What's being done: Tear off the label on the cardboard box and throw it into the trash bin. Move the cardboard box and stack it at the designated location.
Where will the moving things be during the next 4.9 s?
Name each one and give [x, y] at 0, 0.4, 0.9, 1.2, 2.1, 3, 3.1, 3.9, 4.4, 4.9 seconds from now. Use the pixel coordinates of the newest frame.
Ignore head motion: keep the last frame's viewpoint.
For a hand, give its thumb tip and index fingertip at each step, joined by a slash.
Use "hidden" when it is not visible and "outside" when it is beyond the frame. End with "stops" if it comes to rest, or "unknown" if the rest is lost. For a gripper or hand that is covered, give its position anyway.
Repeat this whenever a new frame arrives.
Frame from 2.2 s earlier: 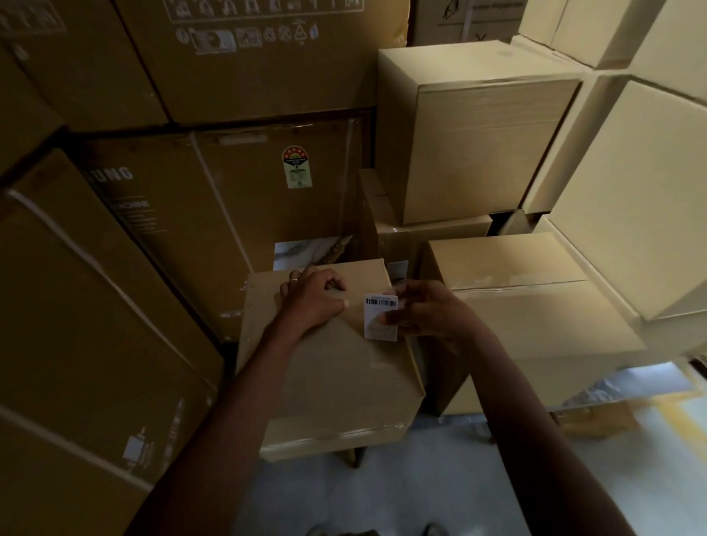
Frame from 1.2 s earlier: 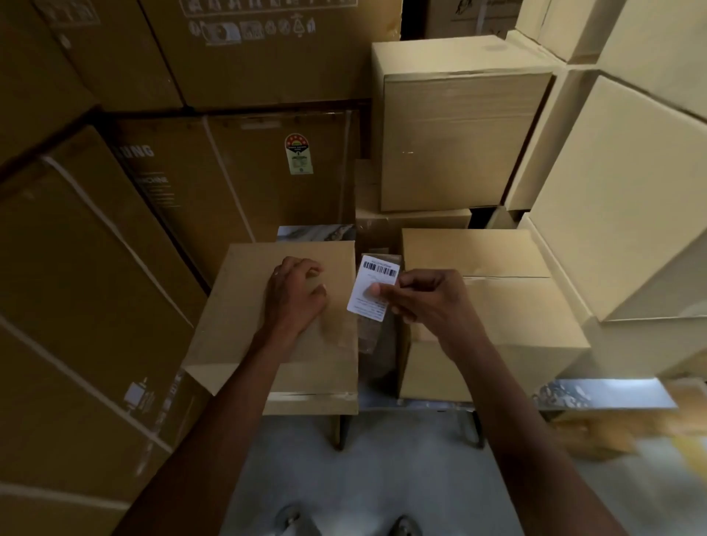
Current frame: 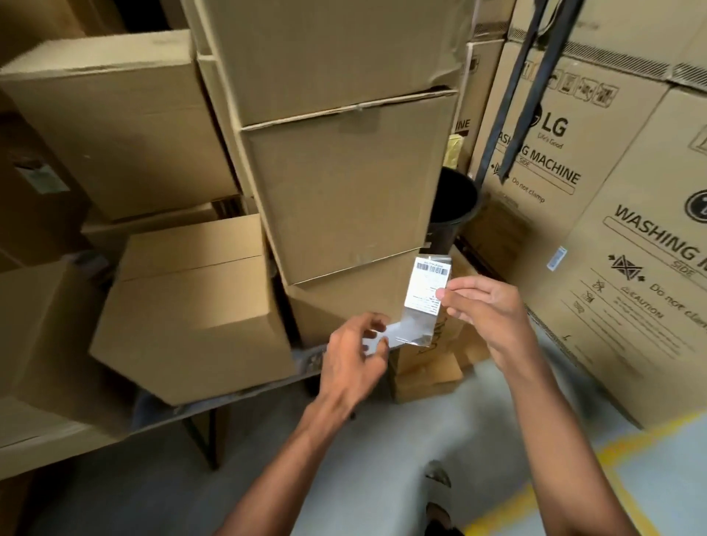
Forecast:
white barcode label with clear tape: [426, 286] [483, 210] [434, 179] hidden hidden hidden hidden hidden hidden hidden
left hand: [384, 341]/[389, 324] [475, 270]/[476, 257] [467, 258]/[470, 245] [463, 261]/[467, 248] [396, 314]/[402, 310] [10, 427]/[20, 411] outside outside [122, 332]/[79, 297] [107, 324]/[104, 306]
right hand: [439, 293]/[446, 288] [491, 213]/[497, 209] [441, 184]/[446, 180] [439, 192]/[439, 191] [416, 270]/[415, 267] [91, 392]/[81, 398] [48, 383]/[57, 375] outside/[17, 324] [203, 309]/[247, 283] [173, 317]/[254, 292]

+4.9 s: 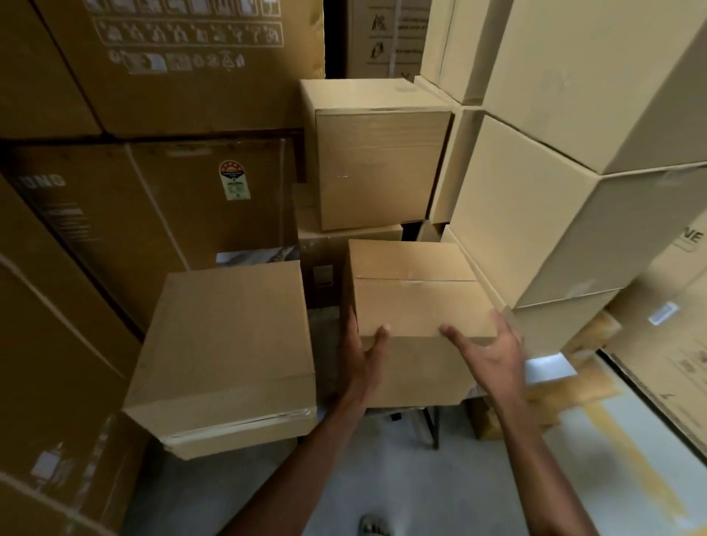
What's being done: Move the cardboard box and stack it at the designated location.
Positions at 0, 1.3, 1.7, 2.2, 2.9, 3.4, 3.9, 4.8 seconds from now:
plain cardboard box with a taped side seam: [226, 356] [226, 356] [226, 356] [226, 356] [239, 411] [236, 398] [222, 367] [232, 294]
plain cardboard box with taped top flaps: [420, 320] [273, 181] [203, 243] [163, 265] [198, 259] [191, 249] [179, 219] [202, 175]
left hand: [391, 324]/[364, 307] [179, 158]/[117, 110] [92, 213]/[53, 189] [37, 233]/outside [183, 388]/[71, 367] [186, 398]/[146, 361] [192, 377]/[162, 332] [220, 326]/[194, 276]
right hand: [443, 325]/[494, 311] [311, 184]/[419, 107] [218, 248]/[292, 173] [233, 265]/[260, 194] [263, 386]/[308, 328] [281, 380]/[268, 334] [272, 360]/[235, 318] [270, 291]/[245, 259]

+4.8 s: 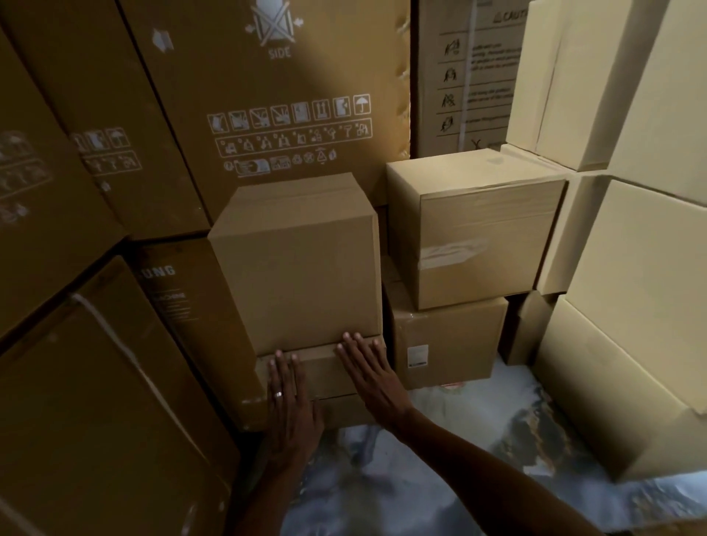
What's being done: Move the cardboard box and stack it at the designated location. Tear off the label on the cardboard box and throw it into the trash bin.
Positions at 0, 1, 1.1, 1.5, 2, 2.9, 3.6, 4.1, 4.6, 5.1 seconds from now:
brown cardboard box with tape patches: [475, 227] [475, 227] [475, 227] [475, 227] [482, 221] [522, 253] [531, 347] [511, 420] [490, 442] [501, 450]
left hand: [319, 421]/[294, 365] [448, 371]/[429, 333] [463, 344]/[439, 305] [472, 258]/[430, 230] [466, 245]/[420, 221] [482, 269]/[445, 276] [478, 441]/[437, 439] outside/[410, 486] outside/[412, 506] [442, 504]/[425, 482]
right hand: [370, 380]/[344, 346] [468, 354]/[485, 308] [484, 329]/[503, 288] [520, 240]/[552, 213] [519, 231]/[563, 202] [649, 260]/[619, 269] [666, 431]/[671, 426] [618, 519]/[625, 507] outside/[590, 520] [598, 513]/[594, 474]

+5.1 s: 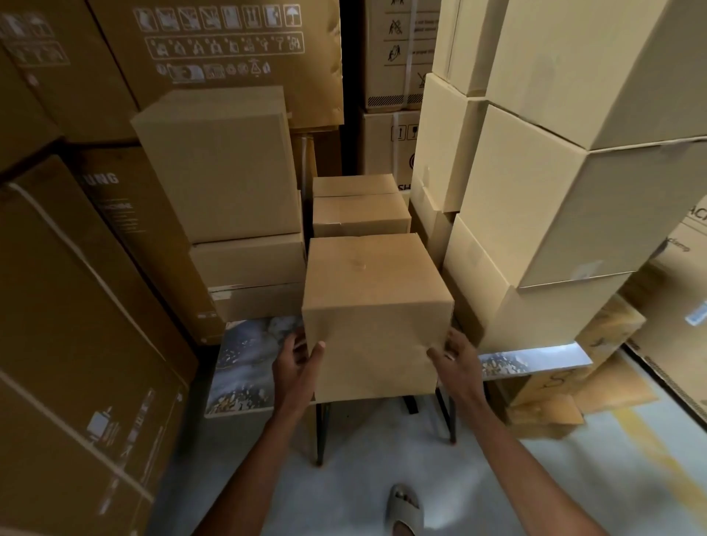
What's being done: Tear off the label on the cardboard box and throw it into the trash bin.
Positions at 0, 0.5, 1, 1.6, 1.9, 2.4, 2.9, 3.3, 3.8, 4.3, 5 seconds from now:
brown cardboard box with tape patches: [376, 315] [374, 318] [374, 314] [387, 308] [401, 307] [390, 318] [393, 315] [399, 314] [397, 316] [369, 319] [371, 316]
left hand: [321, 343]/[312, 331] [327, 308]/[320, 301] [366, 300]/[337, 273] [395, 328]/[374, 294] [345, 331]/[316, 320] [337, 334]/[322, 316] [347, 363]/[322, 345] [345, 361]/[333, 340] [353, 372]/[339, 353] [340, 328]/[297, 323] [364, 356]/[368, 319]
right hand: [432, 351]/[437, 329] [425, 302]/[436, 293] [452, 314]/[449, 309] [412, 269]/[425, 257] [457, 274]/[462, 265] [458, 300]/[448, 301] [440, 308]/[477, 297] [454, 313]/[454, 318] [451, 308]/[458, 313] [409, 343]/[413, 341] [418, 335]/[409, 298]

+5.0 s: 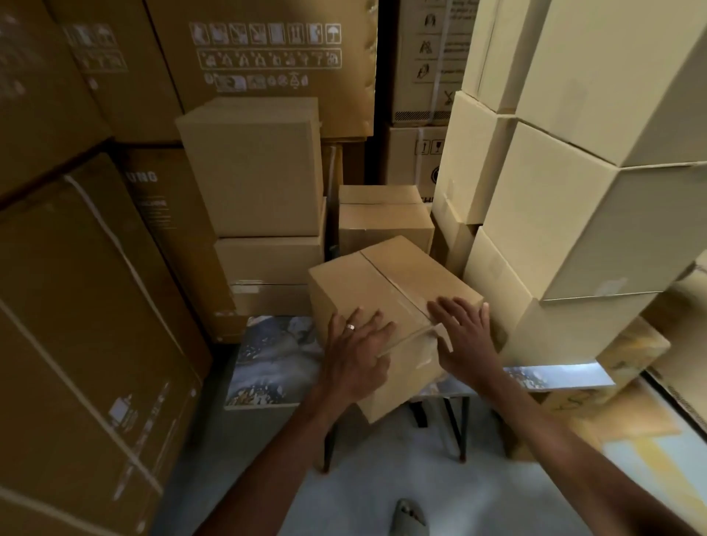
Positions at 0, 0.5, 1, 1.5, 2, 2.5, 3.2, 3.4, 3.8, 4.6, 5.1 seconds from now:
brown cardboard box with tape patches: [392, 320] [383, 320] [377, 319] [377, 321] [387, 310] [392, 308] [390, 307] [390, 306] [390, 307] [395, 309] [396, 310]
white barcode label with clear tape: hidden hidden [361, 346] [391, 388] [373, 370] [389, 368] [388, 371] [385, 371] [387, 371] [411, 386] [407, 394]
left hand: [388, 356]/[393, 321] [395, 353]/[399, 318] [453, 358]/[414, 324] [377, 375]/[371, 317] [371, 346]/[369, 310] [392, 328]/[396, 315] [376, 328]/[391, 315] [375, 328]/[392, 313] [373, 330]/[392, 315] [381, 327]/[395, 317] [383, 347]/[393, 315]
right hand: [440, 341]/[433, 303] [436, 303]/[425, 292] [460, 312]/[431, 290] [449, 320]/[424, 318] [426, 343]/[420, 310] [387, 375]/[408, 346] [390, 364]/[399, 355] [394, 361]/[401, 354] [398, 361]/[398, 356] [409, 384]/[409, 381] [412, 401]/[411, 394]

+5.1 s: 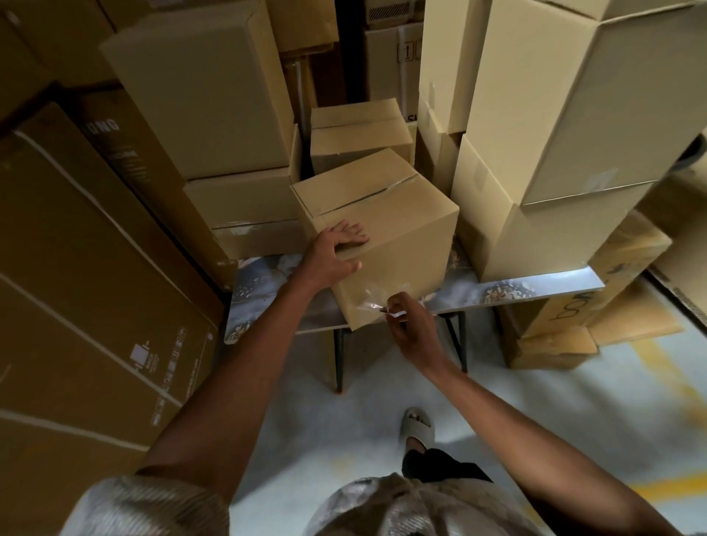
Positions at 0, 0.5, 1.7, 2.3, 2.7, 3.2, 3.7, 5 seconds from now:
white barcode label with clear tape: [387, 312] [391, 323] [523, 285] outside outside [666, 114] [651, 136] outside
left hand: [357, 268]/[365, 236] [357, 266]/[364, 235] [494, 294]/[509, 276] [659, 253]/[677, 231] [669, 273]/[690, 264] [673, 275]/[690, 271] [680, 280]/[701, 276] outside/[685, 102]
right hand: [392, 318]/[390, 311] [399, 330]/[397, 314] [536, 292]/[581, 243] outside outside [661, 131]/[667, 78] [659, 128]/[659, 115] outside

